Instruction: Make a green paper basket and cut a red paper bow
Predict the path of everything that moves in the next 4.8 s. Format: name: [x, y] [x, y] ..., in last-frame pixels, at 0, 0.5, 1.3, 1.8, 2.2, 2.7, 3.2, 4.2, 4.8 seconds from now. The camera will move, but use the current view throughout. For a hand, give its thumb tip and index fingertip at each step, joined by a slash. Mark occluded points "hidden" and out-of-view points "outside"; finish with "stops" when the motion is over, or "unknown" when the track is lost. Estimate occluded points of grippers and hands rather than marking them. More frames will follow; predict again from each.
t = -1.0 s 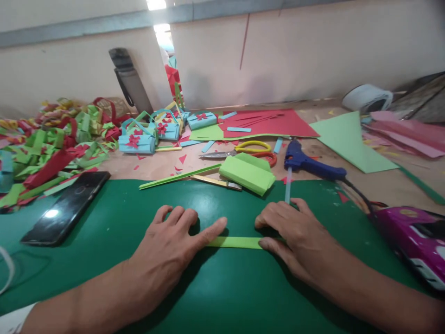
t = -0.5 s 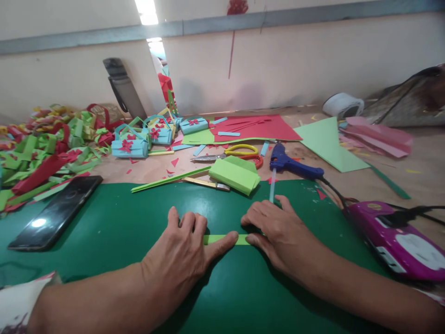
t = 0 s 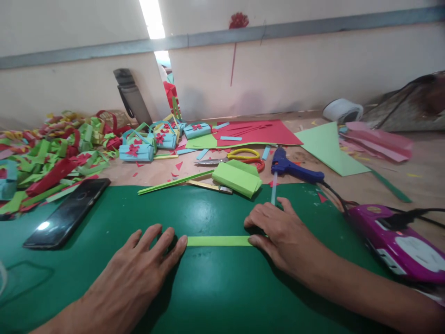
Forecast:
green paper strip: [221, 241] [224, 241] [246, 196] [244, 197] [243, 197] [241, 197] [230, 191] [293, 224] [260, 227]
left hand: [163, 260]/[185, 244] [194, 249]/[188, 255] [210, 196]/[216, 207] [210, 200]/[217, 204] [228, 209]/[233, 214] [200, 200]/[205, 205] [169, 194]/[177, 196] [257, 211]/[255, 224] [256, 214]/[252, 228]
right hand: [254, 233]/[250, 234] [263, 249]/[257, 251] [285, 199]/[269, 204] [262, 195]/[256, 185] [266, 208]/[253, 212] [288, 199]/[266, 200] [302, 193]/[278, 194] [294, 217]/[274, 223] [285, 216]/[267, 218]

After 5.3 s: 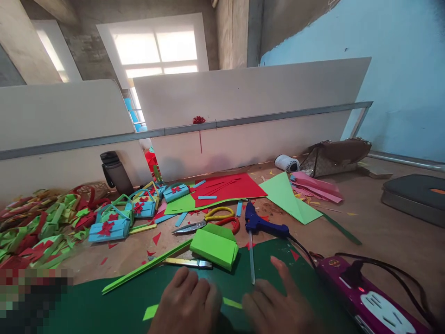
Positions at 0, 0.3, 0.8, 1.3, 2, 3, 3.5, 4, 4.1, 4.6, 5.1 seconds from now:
green paper strip: [226, 302] [208, 258] [243, 310] [227, 289] [235, 305] [159, 244] [146, 252] stops
left hand: [208, 288]/[212, 301] [180, 263]/[191, 267] [222, 297]/[225, 314] unknown
right hand: [258, 299]/[249, 310] [287, 272]/[269, 271] [261, 299]/[253, 313] [271, 283]/[257, 286] [258, 292]/[244, 290] outside unknown

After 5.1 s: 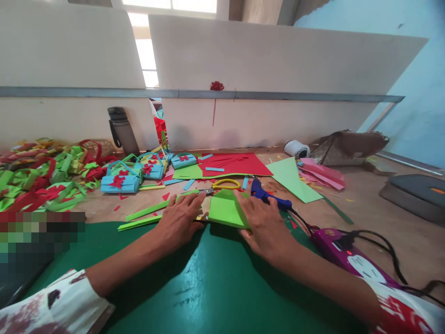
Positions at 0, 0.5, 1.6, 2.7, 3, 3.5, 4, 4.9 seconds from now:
green paper strip: [159, 219] [166, 216] [216, 214] [233, 196] [240, 200] [304, 214] [297, 207] [306, 205]
green paper basket: [228, 210] [209, 257] [215, 260] [215, 260] [215, 260] [219, 260] [220, 253] [221, 249]
left hand: [197, 219]/[206, 196] [177, 208]/[179, 206] [212, 219]/[218, 223] [210, 195]/[200, 198] [219, 208]/[213, 215] [226, 241]/[222, 224] [216, 276]/[225, 240] [224, 253]/[222, 244]
right hand: [244, 227]/[234, 194] [229, 257]/[217, 233] [229, 222]/[229, 240] [261, 191]/[263, 196] [256, 194]/[251, 192] [257, 210]/[257, 220] [258, 213]/[260, 223] [262, 215]/[260, 221]

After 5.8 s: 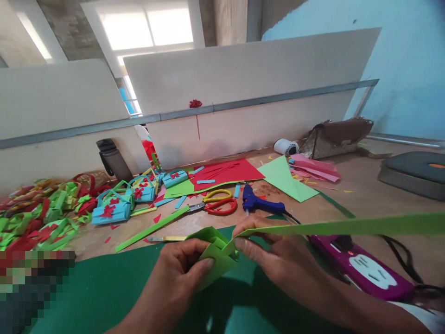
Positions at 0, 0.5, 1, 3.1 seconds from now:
green paper strip: [323, 228] [273, 177] [215, 201] [169, 177]
green paper basket: [212, 255] [207, 264] [216, 287] [175, 236]
blue hot glue gun: [258, 202] [258, 202] [258, 202] [239, 216]
left hand: [219, 259]/[219, 263] [217, 252]/[219, 240] [221, 250]/[213, 260] [178, 207]/[179, 213]
right hand: [238, 235]/[235, 244] [224, 222]/[221, 232] [202, 246]/[203, 249] [241, 224]/[234, 208]

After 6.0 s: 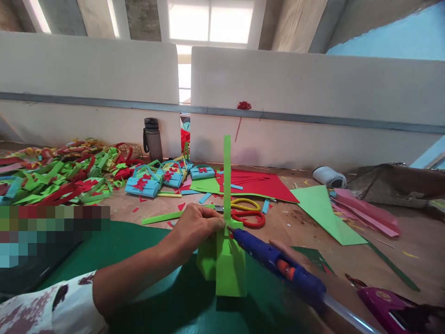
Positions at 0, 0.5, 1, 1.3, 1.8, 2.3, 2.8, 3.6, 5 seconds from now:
green paper strip: [227, 181] [227, 180] [220, 175] [226, 169] [279, 179] [381, 191] [376, 185] [349, 183] [317, 187]
green paper basket: [226, 257] [226, 256] [221, 241] [227, 249] [236, 276] [237, 280] [245, 279] [246, 280] [253, 290]
blue hot glue gun: hidden hidden hidden [268, 228] [288, 253] stops
left hand: [228, 224]/[229, 229] [228, 224]/[230, 228] [224, 212]/[222, 217] [229, 214]/[229, 221] [246, 252]/[249, 269] [242, 270]/[243, 242] [252, 277]/[237, 236] [249, 284]/[241, 238] [257, 281]/[240, 254]

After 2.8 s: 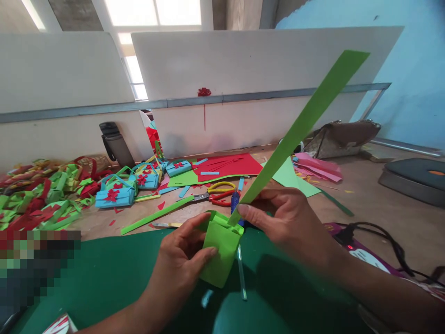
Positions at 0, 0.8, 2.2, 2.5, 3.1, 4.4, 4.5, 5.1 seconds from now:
green paper strip: [292, 141] [279, 145] [261, 155] [261, 158] [255, 154] [251, 153] [249, 154] [241, 155]
green paper basket: [220, 250] [221, 251] [223, 256] [225, 256] [226, 257] [224, 259] stops
left hand: [223, 246]/[212, 216] [222, 253]/[215, 217] [226, 248]/[210, 231] [229, 253]/[210, 234] [228, 247]/[227, 233] [233, 237]/[234, 249] [234, 239]/[235, 249] [235, 241]/[234, 252]
right hand: [237, 208]/[226, 206] [236, 207]/[226, 212] [232, 211]/[232, 220] [230, 212]/[227, 222] [227, 213]/[223, 223] [225, 218]/[227, 233] stops

